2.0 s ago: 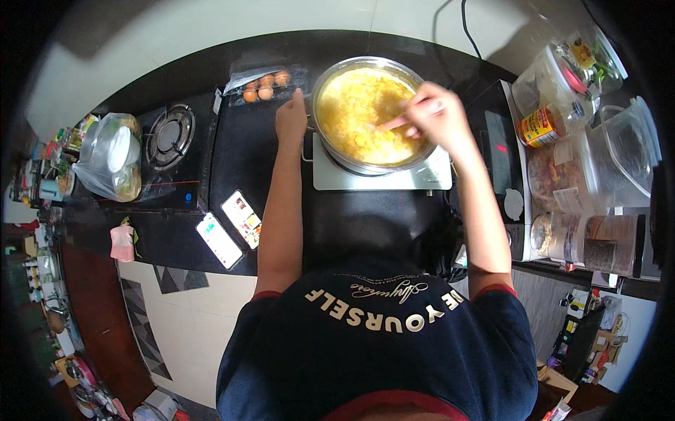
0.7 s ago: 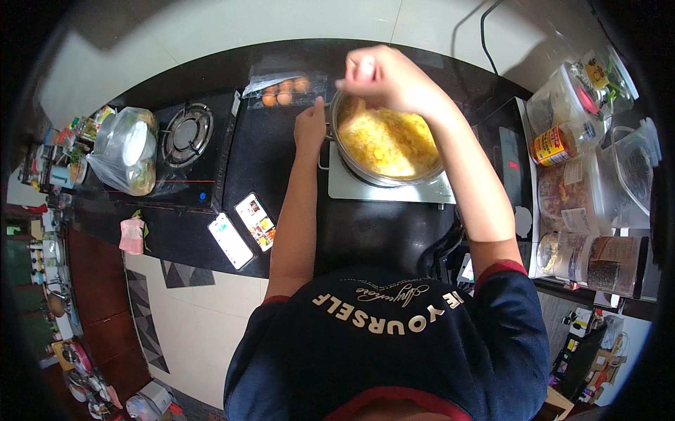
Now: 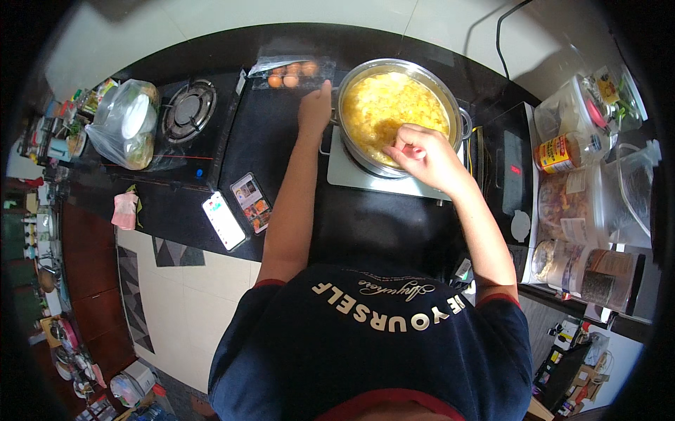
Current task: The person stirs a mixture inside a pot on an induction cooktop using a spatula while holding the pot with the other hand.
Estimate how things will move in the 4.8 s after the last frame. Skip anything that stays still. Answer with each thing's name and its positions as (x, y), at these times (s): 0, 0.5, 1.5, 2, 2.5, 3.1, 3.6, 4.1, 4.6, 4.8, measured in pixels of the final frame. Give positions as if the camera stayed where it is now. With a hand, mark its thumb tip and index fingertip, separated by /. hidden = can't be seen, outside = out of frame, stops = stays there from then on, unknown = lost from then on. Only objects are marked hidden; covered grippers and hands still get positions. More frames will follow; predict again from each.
pink spatula: (401, 151) (442, 116) (442, 84) (446, 132) (450, 122) (391, 148) (444, 123) (444, 121) (447, 97) (458, 124)
left hand: (325, 82)/(329, 98) (324, 82)/(328, 98) (324, 81)/(327, 96) (323, 81)/(328, 98) (322, 81)/(327, 97) (323, 82)/(327, 96) (323, 83)/(328, 98) (322, 93)/(332, 112) (328, 119)/(337, 135) (331, 128)/(334, 139)
right hand: (390, 152)/(410, 154) (449, 89)/(453, 110) (442, 61)/(453, 79) (458, 98)/(455, 122) (491, 86)/(485, 110) (386, 155)/(394, 152) (450, 95)/(446, 117) (469, 87)/(462, 111) (447, 84)/(462, 94) (467, 94)/(468, 117)

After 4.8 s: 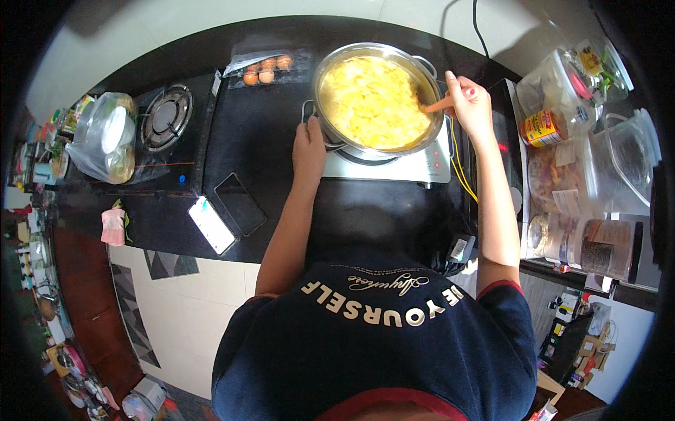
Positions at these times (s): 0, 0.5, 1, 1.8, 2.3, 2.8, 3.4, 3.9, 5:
pink spatula: (440, 105) (415, 123) (414, 93) (398, 125) (372, 122) (423, 107) (406, 104) (409, 130) (404, 121)
left hand: (312, 119)/(316, 130) (317, 128)/(323, 144) (318, 131)/(323, 148) (317, 130)/(325, 142) (317, 128)/(322, 143) (316, 128)/(323, 142) (317, 128)/(322, 143) (307, 117)/(308, 123) (311, 103)/(310, 95)
right hand: (448, 74)/(450, 98) (433, 93)/(424, 111) (435, 71)/(434, 84) (414, 117)/(418, 120) (361, 124)/(377, 122) (428, 91)/(427, 102) (434, 88)/(425, 99) (429, 131)/(434, 132) (412, 97)/(417, 117)

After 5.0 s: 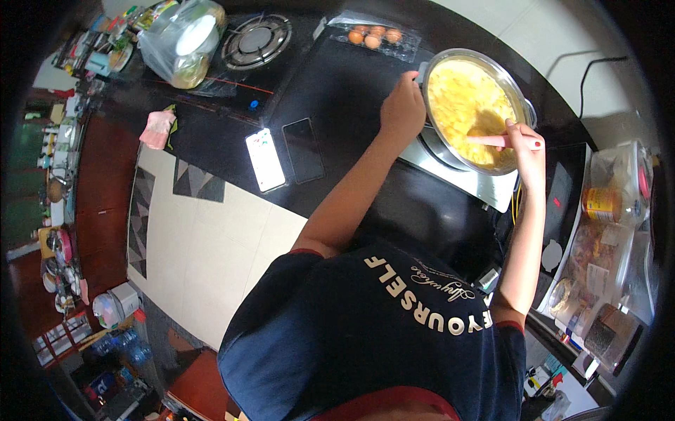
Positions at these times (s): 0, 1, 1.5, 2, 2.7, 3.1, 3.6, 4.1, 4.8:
pink spatula: (494, 140) (506, 118) (491, 137) (537, 95) (533, 163) (513, 149) (486, 133) (526, 152) (511, 127)
right hand: (509, 122)/(506, 141) (510, 112)/(513, 118) (506, 128)/(501, 137) (555, 96)/(552, 96) (552, 156)/(547, 167) (537, 148)/(527, 154) (485, 131)/(499, 144) (538, 141)/(536, 153) (540, 126)/(531, 135)

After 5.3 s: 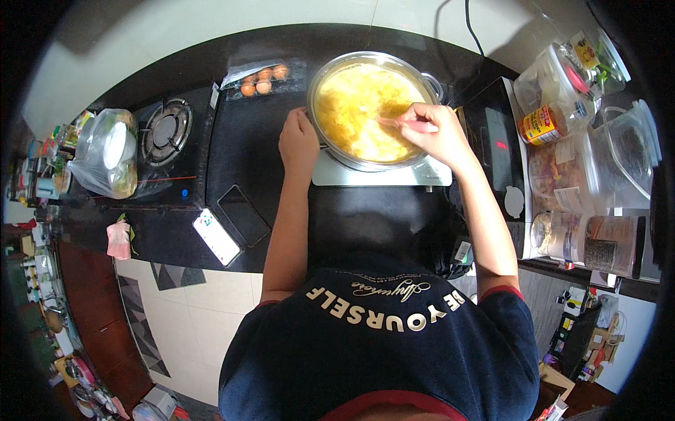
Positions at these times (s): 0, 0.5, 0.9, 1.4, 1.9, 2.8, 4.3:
pink spatula: (401, 124) (443, 76) (422, 95) (409, 115) (428, 81) (417, 130) (418, 83)
right hand: (405, 129)/(408, 125) (460, 71)/(461, 74) (432, 84)/(431, 90) (424, 96)/(419, 109) (440, 76)/(447, 79) (431, 114)/(423, 127) (423, 75)/(424, 82)

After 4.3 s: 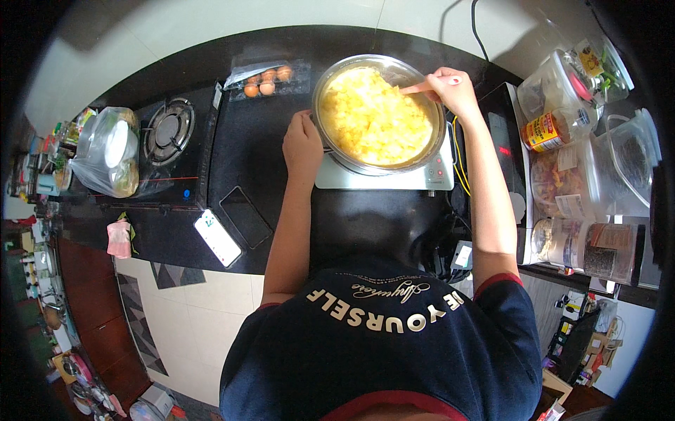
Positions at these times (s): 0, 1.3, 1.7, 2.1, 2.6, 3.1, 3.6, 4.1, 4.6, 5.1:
pink spatula: (422, 87) (390, 141) (387, 129) (398, 97) (382, 110) (421, 119) (367, 142) (399, 101) (374, 106) (421, 103)
right hand: (428, 79)/(429, 86) (406, 137)/(411, 142) (385, 130)/(401, 136) (403, 98)/(416, 103) (388, 97)/(392, 107) (440, 98)/(442, 113) (361, 140)/(376, 144) (403, 98)/(414, 106) (382, 93)/(385, 104) (446, 79)/(447, 93)

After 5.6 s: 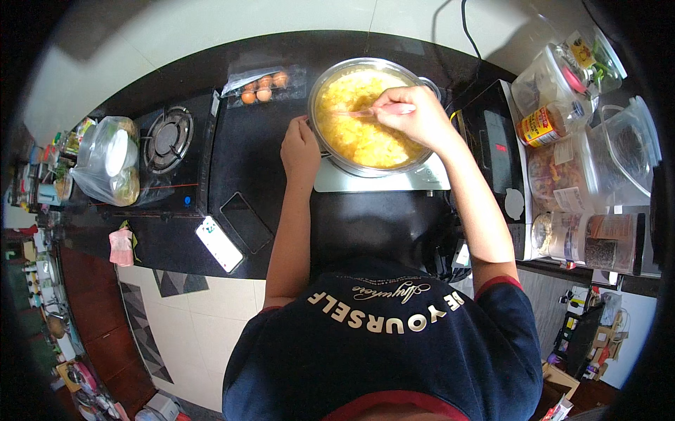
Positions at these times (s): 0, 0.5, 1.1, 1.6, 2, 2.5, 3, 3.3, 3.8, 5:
pink spatula: (369, 113) (389, 130) (408, 97) (416, 121) (426, 86) (431, 133) (410, 113) (405, 101) (421, 119) (394, 135)
right hand: (381, 113)/(381, 107) (389, 119)/(391, 128) (434, 83)/(427, 92) (436, 114)/(437, 117) (439, 79)/(441, 80) (443, 110)/(440, 123) (428, 98)/(418, 108) (423, 94)/(422, 101) (449, 116)/(444, 115) (417, 141)/(415, 133)

